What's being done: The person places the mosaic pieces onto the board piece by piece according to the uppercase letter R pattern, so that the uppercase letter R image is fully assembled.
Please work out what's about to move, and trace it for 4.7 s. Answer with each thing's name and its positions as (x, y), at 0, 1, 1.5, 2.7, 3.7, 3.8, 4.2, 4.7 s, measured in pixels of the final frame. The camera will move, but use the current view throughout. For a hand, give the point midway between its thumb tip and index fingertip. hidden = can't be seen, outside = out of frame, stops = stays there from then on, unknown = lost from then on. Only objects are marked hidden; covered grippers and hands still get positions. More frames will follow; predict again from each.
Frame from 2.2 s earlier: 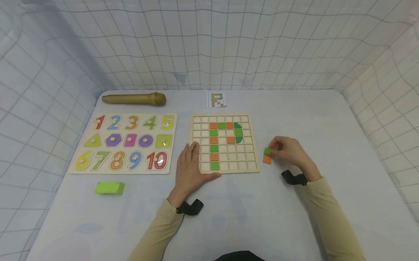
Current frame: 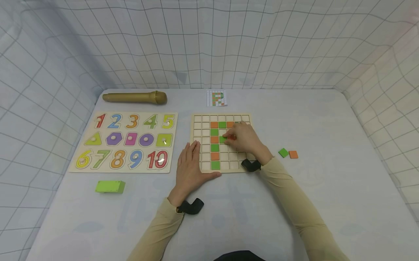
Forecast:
orange square mosaic tile: (268, 159) (268, 159) (268, 159) (268, 158) (233, 147) (228, 147) (224, 147) (224, 147)
right hand: (217, 140) (239, 132) (261, 139) (262, 159) (226, 149) (223, 147) (217, 146) (218, 146)

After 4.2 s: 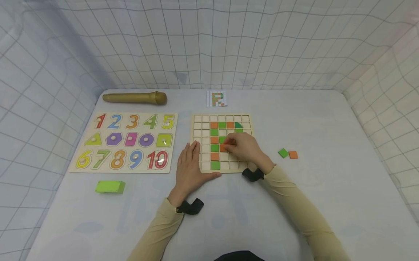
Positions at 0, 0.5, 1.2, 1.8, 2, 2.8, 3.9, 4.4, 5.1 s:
green square mosaic tile: (283, 153) (283, 153) (283, 153) (283, 153) (283, 153) (283, 153) (282, 153) (272, 153) (238, 153)
right hand: (217, 146) (218, 146) (217, 148) (228, 142) (242, 134) (274, 144) (274, 155) (264, 154) (231, 154)

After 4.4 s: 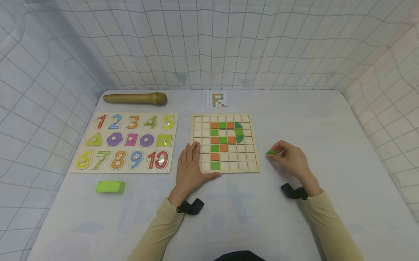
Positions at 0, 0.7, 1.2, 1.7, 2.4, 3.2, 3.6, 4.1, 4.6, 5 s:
green square mosaic tile: (272, 153) (238, 153) (234, 155) stops
right hand: (264, 154) (231, 154) (227, 156) (227, 156) (228, 157) (239, 145) (267, 141) (286, 149) (287, 158) (286, 158)

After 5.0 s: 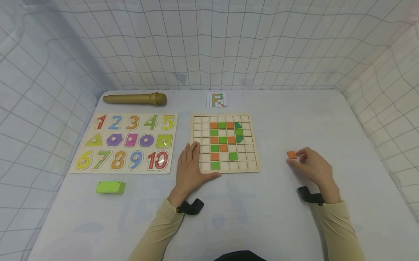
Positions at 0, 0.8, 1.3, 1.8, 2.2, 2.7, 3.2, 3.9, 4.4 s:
orange square mosaic tile: (292, 154) (290, 157) (287, 157) (286, 155) (265, 155) (248, 160) (244, 163) (243, 165) hidden
right hand: (286, 158) (283, 157) (281, 159) (276, 156) (258, 157) (241, 162) (236, 164) (237, 166) unknown

